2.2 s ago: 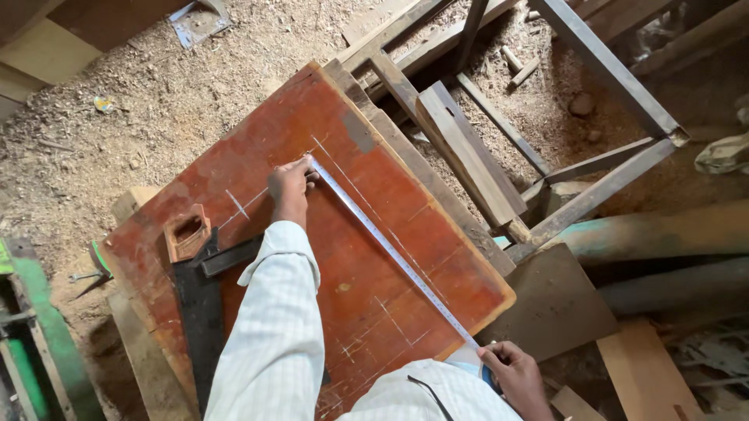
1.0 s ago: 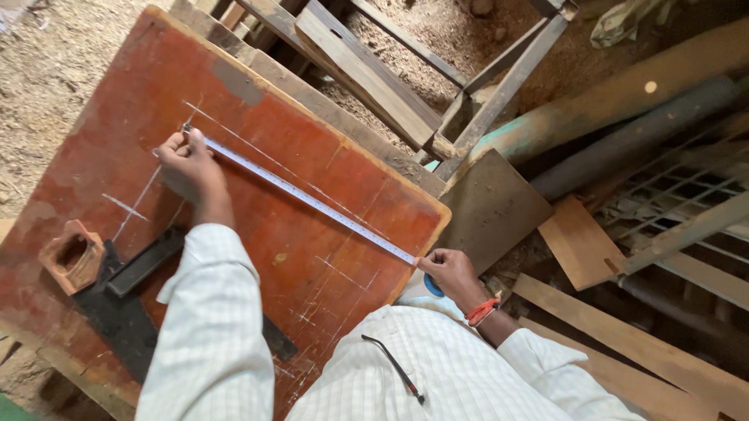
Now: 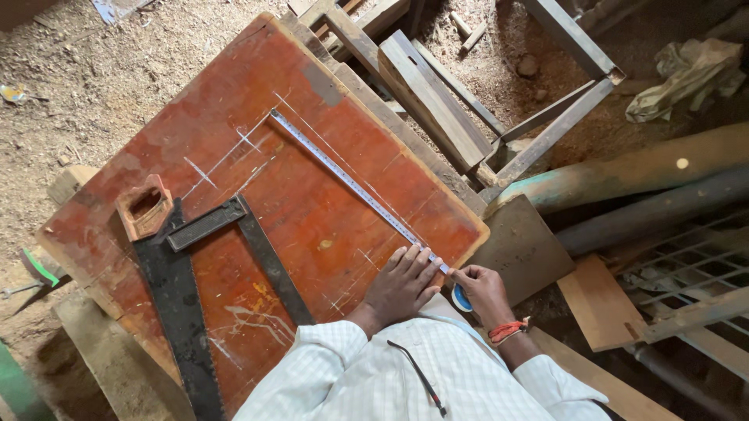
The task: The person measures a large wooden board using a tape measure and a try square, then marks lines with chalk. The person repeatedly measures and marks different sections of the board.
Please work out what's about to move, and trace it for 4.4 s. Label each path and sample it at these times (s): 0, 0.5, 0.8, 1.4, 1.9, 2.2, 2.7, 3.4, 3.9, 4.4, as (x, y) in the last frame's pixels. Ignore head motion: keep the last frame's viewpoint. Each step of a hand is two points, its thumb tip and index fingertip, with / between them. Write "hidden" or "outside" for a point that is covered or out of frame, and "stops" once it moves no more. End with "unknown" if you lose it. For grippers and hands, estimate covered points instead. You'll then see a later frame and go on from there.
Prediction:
tape measure with blue and white case: (462, 297) (461, 290) (459, 298) hidden hidden hidden (456, 308) (493, 305) (521, 298) (512, 277)
small white chalk piece: hidden (481, 254) (419, 200) (374, 175) (368, 175) (370, 177) (443, 200) (497, 285) (526, 280) (517, 261)
left hand: (437, 289)/(437, 258) (434, 289)/(436, 260) (435, 295)/(436, 266) (431, 297)/(429, 273) (430, 300)/(426, 278) (427, 303)/(434, 276) (427, 303)/(431, 276) (433, 279)/(439, 251) (433, 222)/(431, 197) (445, 219)/(428, 185)
right hand: (451, 269)/(456, 284) (478, 261)/(478, 255) (422, 205)/(427, 186) (375, 175)/(381, 174) (370, 178)/(373, 174) (373, 180)/(373, 175) (436, 205)/(433, 205) (483, 303)/(482, 289) (509, 296)/(513, 283) (499, 274)/(505, 265)

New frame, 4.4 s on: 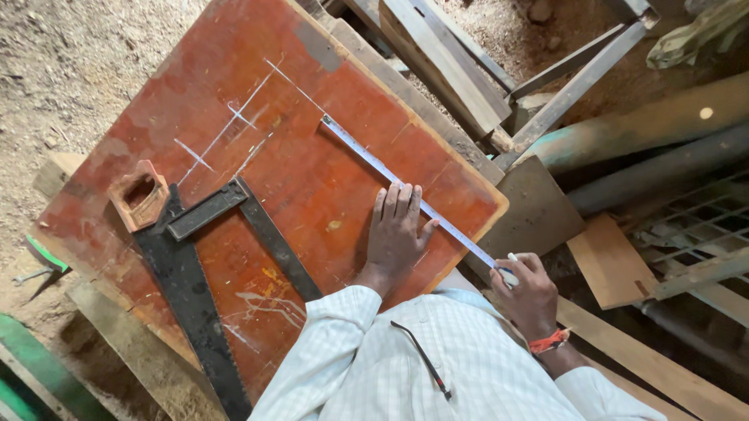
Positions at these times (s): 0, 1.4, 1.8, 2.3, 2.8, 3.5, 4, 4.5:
tape measure with blue and white case: (507, 277) (492, 270) (482, 265) (477, 271) (439, 240) (388, 192) (388, 192) (466, 273)
small white chalk piece: (513, 257) (498, 253) (486, 247) (432, 166) (372, 132) (325, 106) (322, 109) (435, 137)
left hand: (436, 220)/(415, 186) (440, 222)/(413, 188) (437, 225)/(411, 189) (435, 229)/(408, 194) (432, 229)/(405, 192) (422, 236)/(403, 206) (425, 237)/(403, 203) (428, 236)/(404, 198)
right hand: (494, 271)/(500, 262) (479, 267)/(486, 257) (469, 260)/(477, 252) (430, 179)/(432, 168) (376, 136)/(376, 125) (332, 109)/(332, 105) (327, 117)/(327, 111) (440, 145)/(437, 146)

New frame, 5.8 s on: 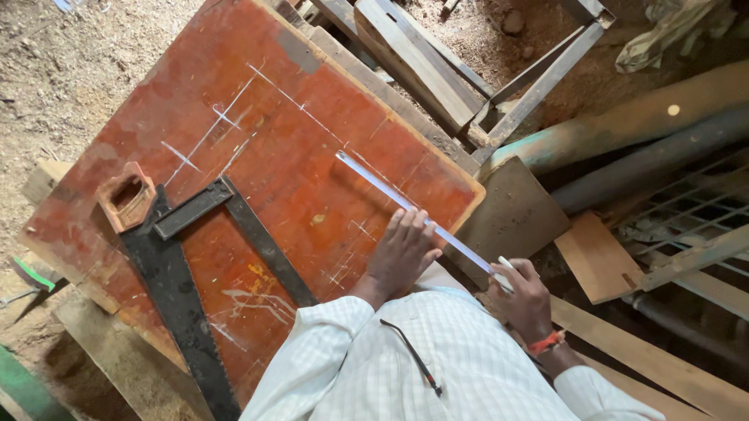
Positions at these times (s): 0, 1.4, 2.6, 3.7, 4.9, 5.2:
tape measure with blue and white case: (502, 282) (476, 250) (448, 238) (460, 261) (257, 335) (257, 335)
small white chalk piece: (504, 262) (473, 237) (395, 178) (466, 235) (307, 249) (442, 196)
left hand: (440, 253)/(432, 220) (441, 255)/(432, 220) (442, 250)/(432, 217) (436, 263)/(430, 232) (235, 288)/(232, 279) (186, 213)/(167, 182)
right hand: (492, 279)/(494, 264) (461, 257)/(464, 238) (399, 181)/(399, 175) (453, 254)/(456, 239) (312, 265)/(300, 260) (443, 210)/(439, 198)

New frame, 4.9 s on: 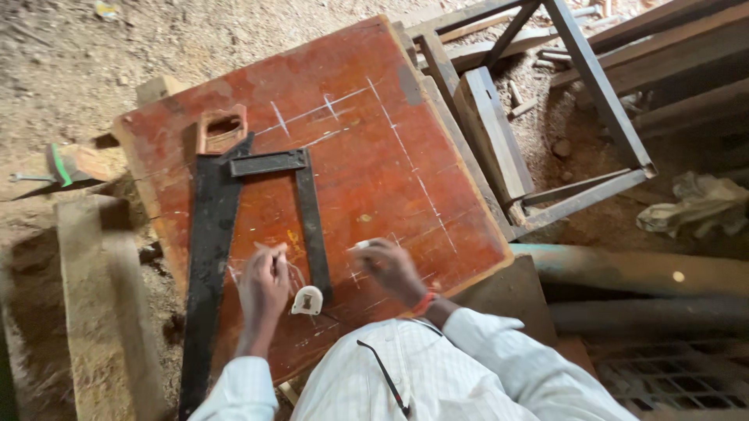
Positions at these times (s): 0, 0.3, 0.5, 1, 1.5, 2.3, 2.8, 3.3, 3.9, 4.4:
tape measure with blue and white case: (308, 301) (308, 301) (308, 301) (308, 301) (317, 319) (448, 272) (438, 266) (366, 235) (365, 228) (363, 225)
small white chalk piece: (362, 246) (485, 248) (533, 271) (509, 236) (416, 263) (438, 245) (451, 234) (468, 178) (495, 188) (449, 208)
left hand: (281, 255)/(282, 247) (269, 176)/(270, 145) (276, 163)/(281, 139) (328, 285)/(306, 253) (313, 320)/(313, 295) (459, 276)/(432, 229) (445, 267)/(422, 217) (372, 227)/(369, 228) (370, 221)/(363, 223) (371, 218)/(362, 223)
right hand: (359, 261)/(353, 252) (482, 260)/(483, 249) (520, 279)/(521, 270) (499, 247)/(497, 237) (416, 279)/(408, 273) (439, 263)/(437, 268) (458, 241)/(463, 240) (464, 177)/(462, 175) (500, 196)/(497, 191) (455, 210)/(451, 204)

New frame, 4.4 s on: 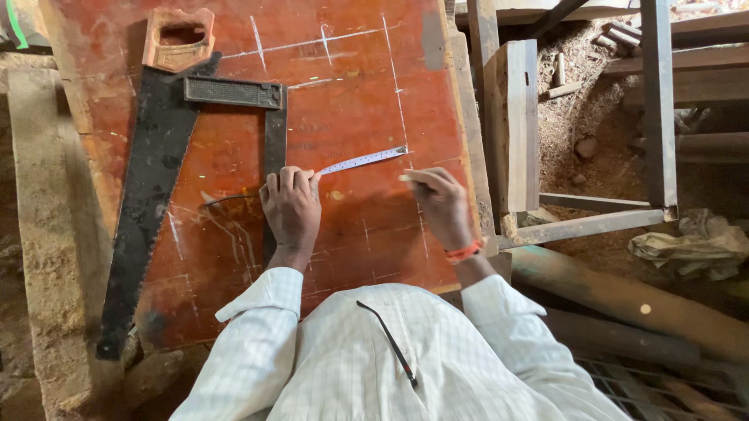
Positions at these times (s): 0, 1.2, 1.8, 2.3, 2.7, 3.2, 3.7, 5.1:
tape measure with blue and white case: (303, 180) (296, 183) (301, 179) (304, 185) (303, 183) (303, 181) (287, 155) (292, 118)
small white chalk piece: (407, 178) (373, 170) (375, 169) (375, 170) (375, 169) (376, 169) (447, 171) (365, 114)
left hand: (319, 174)/(308, 178) (316, 175)/(305, 178) (320, 175)/(309, 178) (319, 178)/(308, 181) (319, 176)/(308, 180) (319, 176)/(308, 180) (303, 150)/(298, 153) (312, 116)/(298, 120)
right hand: (413, 181)/(411, 173) (374, 171)/(377, 168) (374, 171)/(379, 168) (375, 173)/(380, 170) (376, 172)/(379, 167) (379, 171)/(382, 167) (449, 176)/(452, 171) (369, 116)/(372, 112)

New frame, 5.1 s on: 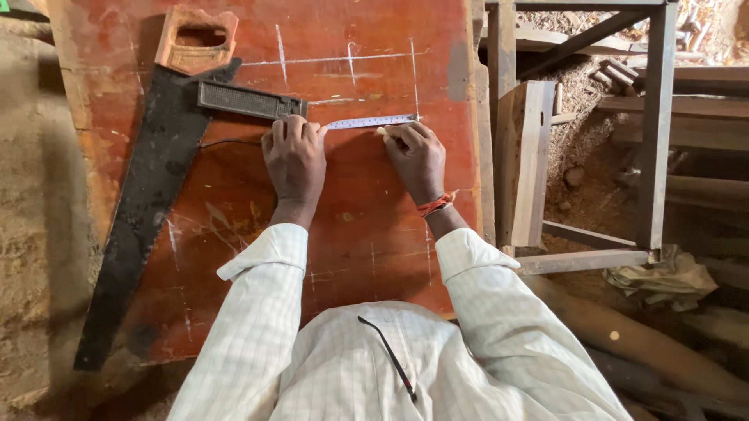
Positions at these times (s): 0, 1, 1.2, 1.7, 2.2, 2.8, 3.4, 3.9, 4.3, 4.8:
tape measure with blue and white case: (308, 133) (307, 130) (308, 128) (302, 196) (320, 260) (321, 258) (321, 259) (313, 267) (277, 290) (288, 295)
small white chalk piece: (382, 132) (381, 125) (383, 125) (517, 203) (496, 235) (406, 265) (398, 261) (440, 249) (501, 249) (511, 257)
left hand: (326, 129)/(311, 133) (325, 127)/(311, 130) (326, 128)/(311, 131) (321, 194)/(317, 199) (345, 264)/(338, 264) (343, 264)/(332, 265) (342, 264)/(332, 265) (335, 273)/(326, 272) (306, 300)/(297, 279) (201, 225)/(158, 213)
right hand: (385, 134)/(389, 130) (387, 132)/(385, 127) (388, 131)/(388, 129) (516, 213)/(520, 204) (500, 243)/(502, 232) (410, 269)/(410, 262) (403, 269)/(401, 262) (444, 257)/(445, 251) (502, 260)/(506, 252) (512, 269)/(516, 253)

